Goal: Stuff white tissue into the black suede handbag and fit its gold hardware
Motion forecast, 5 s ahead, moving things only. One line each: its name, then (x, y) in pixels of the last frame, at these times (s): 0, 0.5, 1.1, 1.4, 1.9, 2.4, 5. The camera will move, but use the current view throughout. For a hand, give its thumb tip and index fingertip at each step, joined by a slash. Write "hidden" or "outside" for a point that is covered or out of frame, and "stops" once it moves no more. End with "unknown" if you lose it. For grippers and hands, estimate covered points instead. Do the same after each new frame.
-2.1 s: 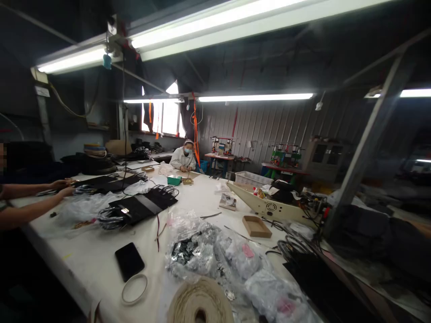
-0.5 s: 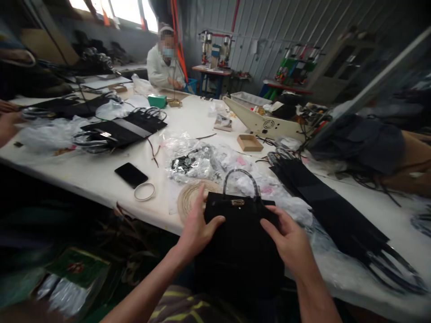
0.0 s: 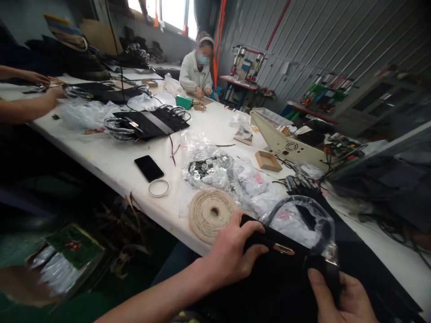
black suede handbag: (276, 283) (251, 264) (242, 260) (240, 257) (240, 254) stops
left hand: (263, 247)/(262, 229) (235, 224)/(227, 228) (229, 221)/(224, 214) (227, 218)/(226, 211) (227, 219)/(225, 210) (226, 217)/(227, 215) (224, 215)/(226, 219)
right hand: (308, 266)/(315, 270) (291, 258)/(289, 252) (285, 245)/(274, 238) (317, 242)/(304, 237) (304, 239)/(307, 236) (302, 238)/(298, 234) unknown

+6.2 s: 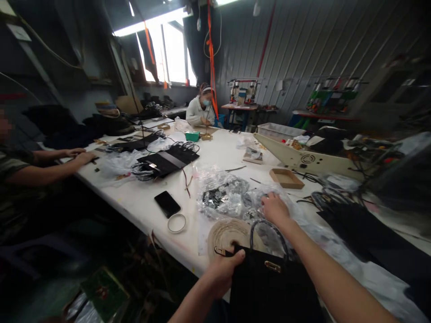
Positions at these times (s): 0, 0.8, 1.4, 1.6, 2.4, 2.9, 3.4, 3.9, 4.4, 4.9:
black suede handbag: (273, 294) (280, 316) hidden hidden hidden (314, 316) (301, 315) stops
white tissue wrapper: hidden hidden hidden hidden (331, 245) (319, 266) (290, 268) (297, 262) (293, 266) (288, 272)
white plastic bag with pink print: (267, 198) (274, 205) (277, 199) (280, 200) (283, 208) stops
right hand: (265, 209)/(265, 206) (282, 198)/(280, 196) (273, 207)/(276, 200) (271, 201)/(278, 205) (336, 224)/(320, 230) (316, 248)/(303, 242) (292, 249)/(284, 250) (311, 251)/(306, 246) (316, 255)/(307, 253) (301, 266)/(297, 260)

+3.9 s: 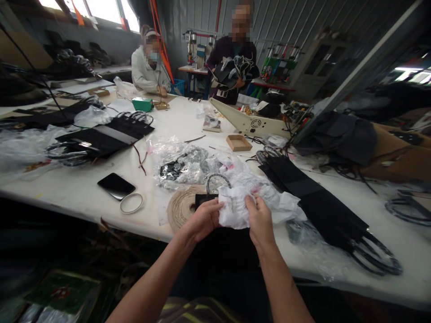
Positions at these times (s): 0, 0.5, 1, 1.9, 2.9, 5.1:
white tissue wrapper: (236, 205) (234, 209) (230, 215) (231, 218) (221, 210) (307, 204)
left hand: (228, 203)/(234, 203) (225, 210)/(228, 204) (227, 213)/(227, 209) (215, 210)/(220, 208) (219, 207)/(219, 211) unknown
right hand: (245, 195)/(244, 193) (249, 197)/(245, 198) (237, 208)/(236, 204) (240, 218)/(242, 201) (219, 218)/(216, 203) (314, 205)/(310, 199)

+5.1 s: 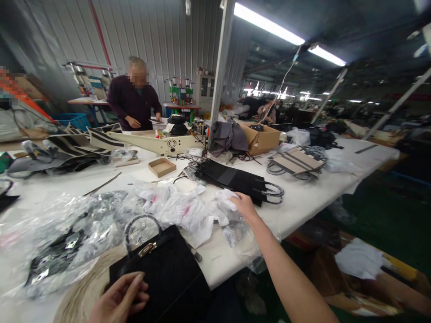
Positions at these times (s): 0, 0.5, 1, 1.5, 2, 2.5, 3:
white tissue wrapper: (226, 202) (218, 213) (224, 203) (216, 198) (221, 191) (227, 176) (171, 233)
right hand: (229, 200)/(227, 196) (217, 214)/(216, 209) (226, 195)/(223, 196) (219, 187)/(217, 184) (225, 174)/(222, 172) (234, 163)/(234, 163) (177, 232)/(172, 224)

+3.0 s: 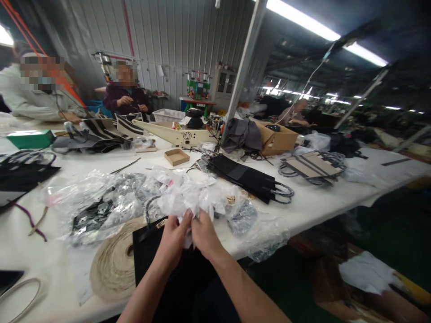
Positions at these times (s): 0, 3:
white tissue wrapper: (189, 209) outside
left hand: (191, 213)/(188, 205) outside
right hand: (195, 208)/(191, 203) outside

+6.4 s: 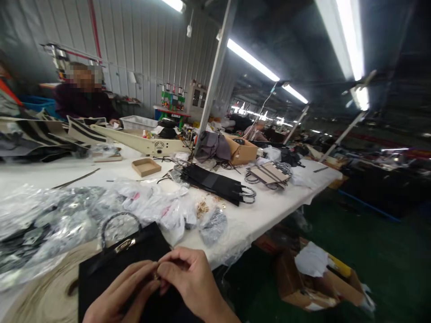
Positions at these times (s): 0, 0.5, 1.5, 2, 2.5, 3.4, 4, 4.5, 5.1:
black suede handbag: (128, 274) (128, 274) (128, 274) (128, 280) (129, 287) (131, 289) (131, 293) (118, 304) (136, 296)
small gold clasp piece: (158, 275) (156, 282) hidden hidden (128, 282) (128, 267) (125, 276) (129, 260) hidden
left hand: (158, 282)/(161, 268) (154, 287)/(157, 280) unknown
right hand: (157, 266)/(157, 264) (159, 288)/(160, 274) unknown

